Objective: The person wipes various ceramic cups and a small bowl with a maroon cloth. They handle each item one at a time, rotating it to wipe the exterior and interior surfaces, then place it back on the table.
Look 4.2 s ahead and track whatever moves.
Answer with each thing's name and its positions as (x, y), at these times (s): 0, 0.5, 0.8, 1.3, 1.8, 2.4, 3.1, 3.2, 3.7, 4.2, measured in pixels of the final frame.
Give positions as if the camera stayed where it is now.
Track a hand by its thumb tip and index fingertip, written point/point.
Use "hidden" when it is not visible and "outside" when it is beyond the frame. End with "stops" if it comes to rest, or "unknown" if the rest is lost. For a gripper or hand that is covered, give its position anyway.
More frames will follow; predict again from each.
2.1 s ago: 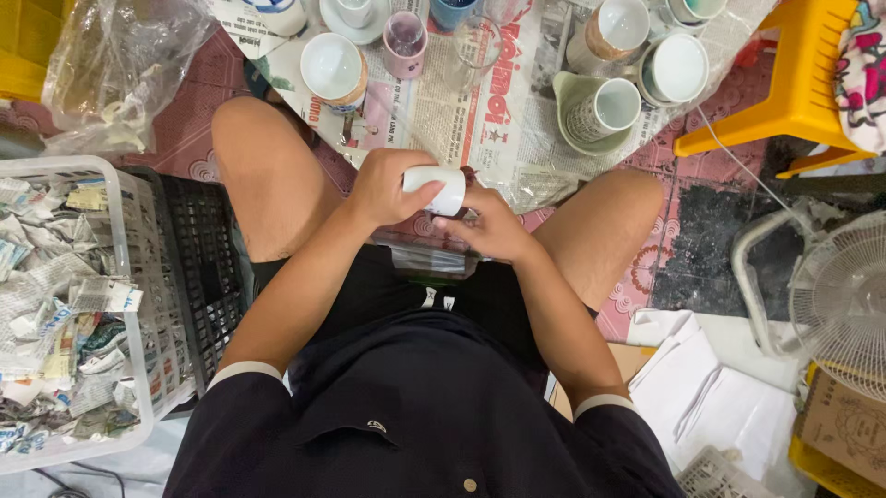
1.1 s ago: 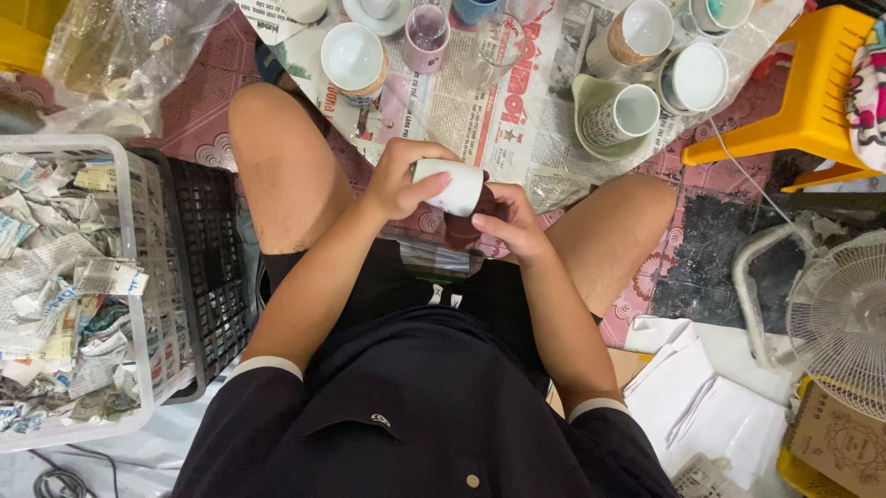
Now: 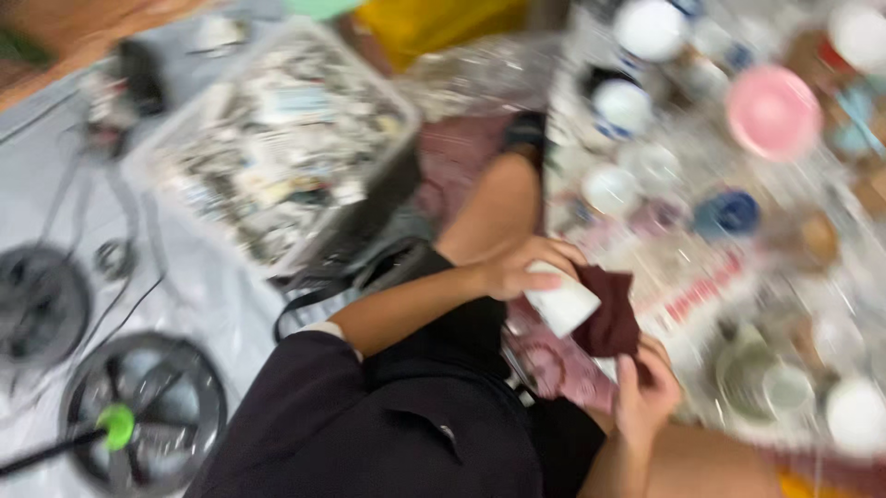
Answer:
white ceramic cup with floral print: (562, 299) (499, 319) (492, 349) (494, 301) (513, 303) (534, 304) (574, 317) (576, 320) (656, 307) (617, 281)
maroon cloth: (608, 313) (590, 321) (579, 326) (560, 336) (552, 258) (548, 336) (587, 344) (607, 330) (675, 326) (621, 320)
left hand: (558, 284)/(572, 284) (477, 307)/(518, 298) (485, 339)/(520, 337) (493, 286)/(517, 285) (532, 236)/(552, 250) (542, 304)/(538, 302) (549, 293)/(541, 323) (553, 274)/(542, 317) (635, 330)/(681, 296) (635, 265)/(623, 272)
right hand: (626, 360)/(629, 350) (597, 366)/(589, 355) (541, 335)/(543, 291) (577, 350)/(587, 322) (549, 323)/(559, 279) (515, 362)/(527, 337) (567, 351)/(572, 330) (558, 353)/(565, 334) (671, 328)/(650, 323) (563, 330)/(585, 313)

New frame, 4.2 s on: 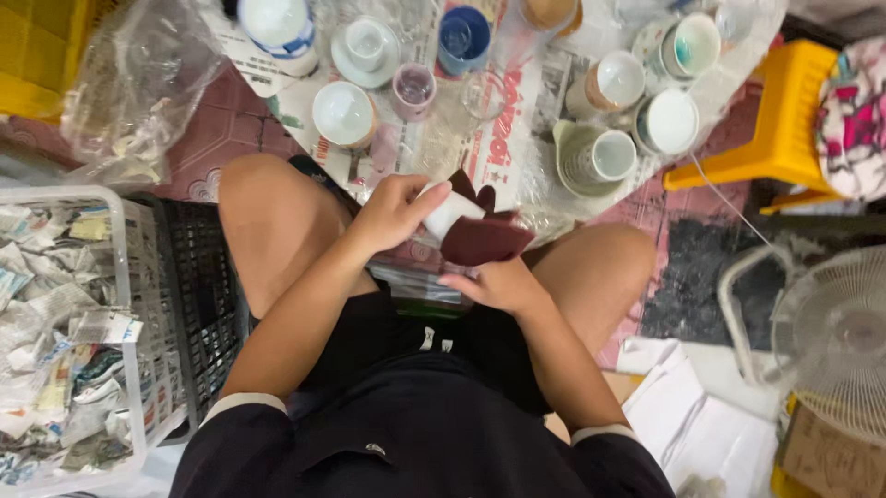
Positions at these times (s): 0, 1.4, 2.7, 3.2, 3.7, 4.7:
white ceramic cup with floral print: (451, 213) (459, 213) (452, 204) (454, 249) (476, 280) hidden
maroon cloth: (483, 235) (484, 227) (523, 207) (519, 253) (497, 238) (442, 232)
left hand: (451, 192)/(452, 196) (459, 210)/(466, 202) (445, 194)/(454, 188) (436, 206)/(481, 238) (486, 260)/(480, 262) (452, 219)/(454, 202)
right hand: (447, 285)/(453, 252) (459, 249)/(460, 233) (552, 230)/(542, 214) (554, 251)/(540, 227) (535, 215)/(522, 213) (458, 342)/(452, 306)

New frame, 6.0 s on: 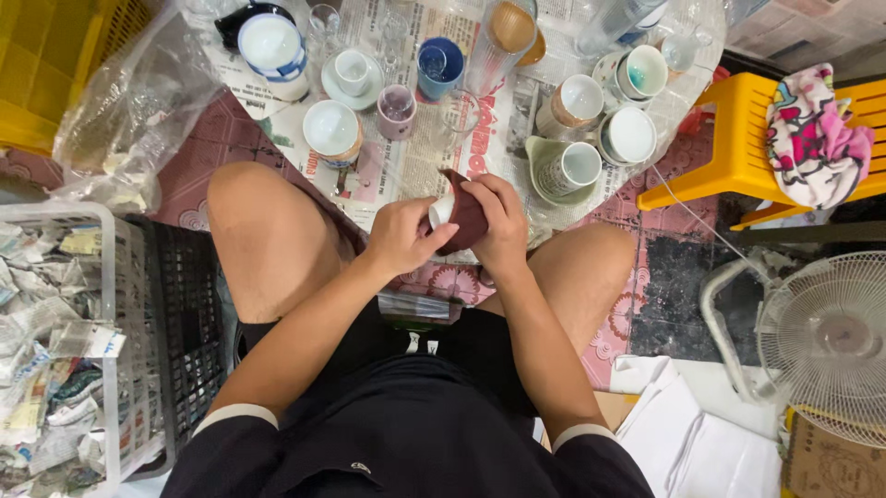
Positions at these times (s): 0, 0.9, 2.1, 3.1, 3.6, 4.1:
maroon cloth: (467, 219) (462, 214) (465, 236) (471, 249) (476, 239) (461, 250)
left hand: (453, 226)/(441, 213) (432, 201)/(421, 233) (454, 238)/(446, 199) (447, 236)/(445, 206) (453, 245)/(444, 208) (442, 197)/(461, 224)
right hand: (464, 208)/(469, 181) (461, 219)/(464, 185) (451, 239)/(464, 196) (454, 236)/(474, 202) stops

